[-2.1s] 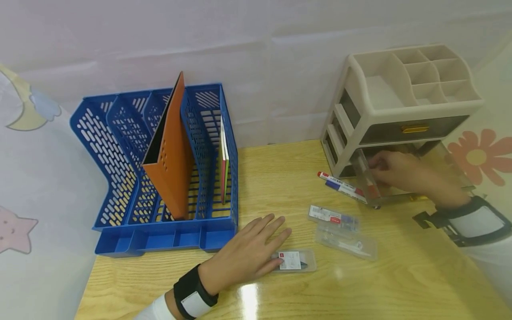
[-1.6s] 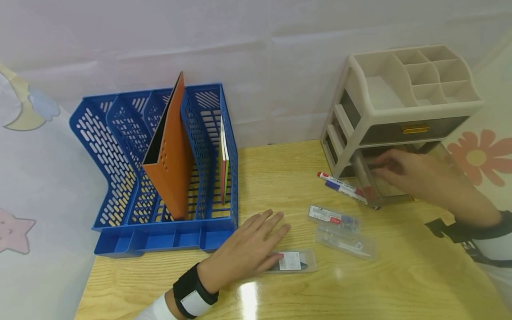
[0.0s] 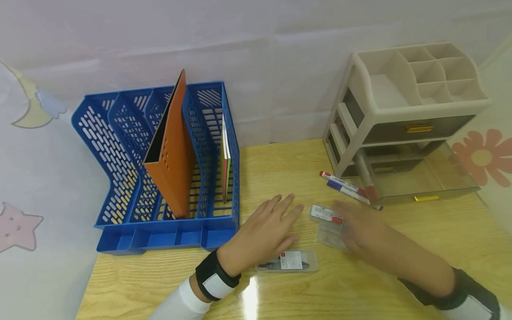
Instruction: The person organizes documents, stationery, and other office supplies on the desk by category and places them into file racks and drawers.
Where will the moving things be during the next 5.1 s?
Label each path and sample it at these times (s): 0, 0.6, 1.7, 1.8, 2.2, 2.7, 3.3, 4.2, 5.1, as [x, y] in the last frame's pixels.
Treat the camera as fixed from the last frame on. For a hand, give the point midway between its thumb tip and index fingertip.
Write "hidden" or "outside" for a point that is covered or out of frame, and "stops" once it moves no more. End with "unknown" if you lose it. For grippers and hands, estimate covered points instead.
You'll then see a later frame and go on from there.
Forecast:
blue whiteboard marker: [354, 196] [354, 196] [343, 195] [343, 195] [342, 202] [336, 203] [333, 202] [327, 190] [325, 184]
left hand: [307, 223] [311, 221] [319, 219] [319, 219] [319, 218] [319, 210] [312, 202] [306, 194] [310, 198]
right hand: [344, 223] [345, 215] [353, 206] [354, 206] [351, 204] [345, 208] [336, 204] [338, 179] [325, 184]

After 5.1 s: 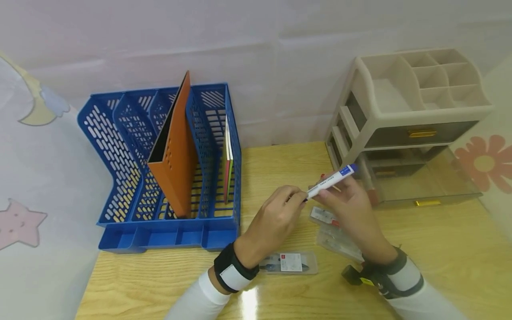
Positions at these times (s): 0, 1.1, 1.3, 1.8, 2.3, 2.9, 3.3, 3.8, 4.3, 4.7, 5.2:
blue whiteboard marker: [324, 185] [372, 175] [388, 172] [404, 180] [410, 187] [395, 176] [389, 175] [385, 174] stops
left hand: [311, 200] [311, 207] [312, 212] [308, 226] [304, 239] [297, 250] [297, 252] [294, 248] [293, 240] [295, 232] [300, 220]
right hand: [326, 186] [374, 174] [389, 171] [413, 174] [415, 177] [399, 169] [395, 168] [393, 170] [399, 170] [387, 175] [359, 184]

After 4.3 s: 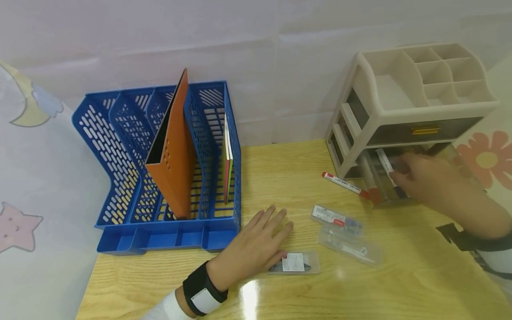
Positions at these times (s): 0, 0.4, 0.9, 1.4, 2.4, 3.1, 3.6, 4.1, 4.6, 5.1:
red whiteboard marker: [350, 187] [350, 187] [350, 187] [350, 187] [345, 184] [329, 186] [329, 188] [329, 196] [314, 207] [316, 216]
left hand: [295, 240] [297, 232] [302, 220] [307, 208] [306, 212] [306, 213] [304, 214] [303, 213] [303, 202] [303, 208]
right hand: [402, 168] [391, 173] [362, 183] [342, 189] [342, 200] [338, 197] [338, 196] [340, 201] [328, 213] [325, 223]

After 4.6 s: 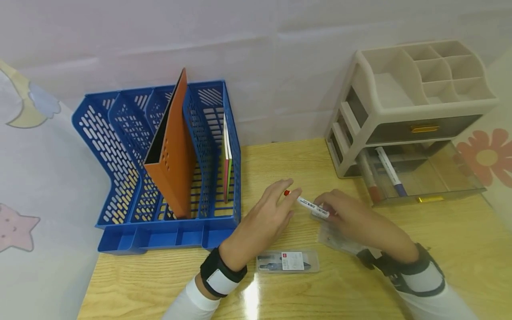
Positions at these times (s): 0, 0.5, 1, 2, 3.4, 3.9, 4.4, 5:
red whiteboard marker: [312, 206] [315, 216] [316, 222] [389, 204] [415, 173] [415, 173] [423, 168] [423, 168]
left hand: [302, 201] [302, 207] [304, 206] [302, 222] [297, 247] [299, 250] [304, 239] [314, 221]
right hand: [327, 212] [324, 222] [321, 223] [389, 203] [423, 176] [422, 180] [430, 168] [458, 195]

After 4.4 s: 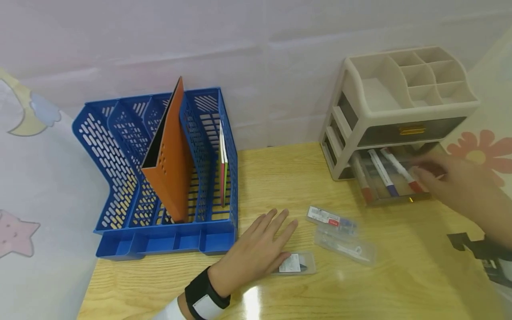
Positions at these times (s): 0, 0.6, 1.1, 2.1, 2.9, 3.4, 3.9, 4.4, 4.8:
translucent drawer with gold handle: [411, 175] [411, 175] [411, 175] hidden [390, 154] stops
translucent drawer with gold handle: [346, 173] [346, 173] [346, 173] [346, 173] [346, 173] [346, 173] [377, 170] [382, 176] [386, 181]
left hand: [299, 239] [309, 222] [313, 220] [314, 229] [311, 238] [307, 242] [302, 242] [299, 242] [299, 246]
right hand: [420, 168] [446, 194] [431, 207] unknown

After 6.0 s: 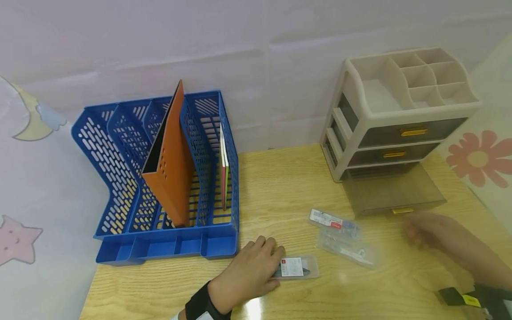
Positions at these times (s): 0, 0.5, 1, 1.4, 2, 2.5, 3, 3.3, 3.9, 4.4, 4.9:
clear compass case with white label: [289, 267] [289, 265] [296, 246] [303, 238] [309, 233] [332, 219] [357, 206] [378, 201] [392, 190] [373, 187] [364, 189]
left hand: [286, 270] [277, 263] [285, 239] [291, 230] [296, 221] [285, 222] [280, 237] [279, 245] [283, 260] stops
right hand: [414, 224] [392, 223] [353, 223] [327, 228] [325, 229] [353, 220] [383, 210] [403, 205] [414, 190] [394, 184] [379, 198]

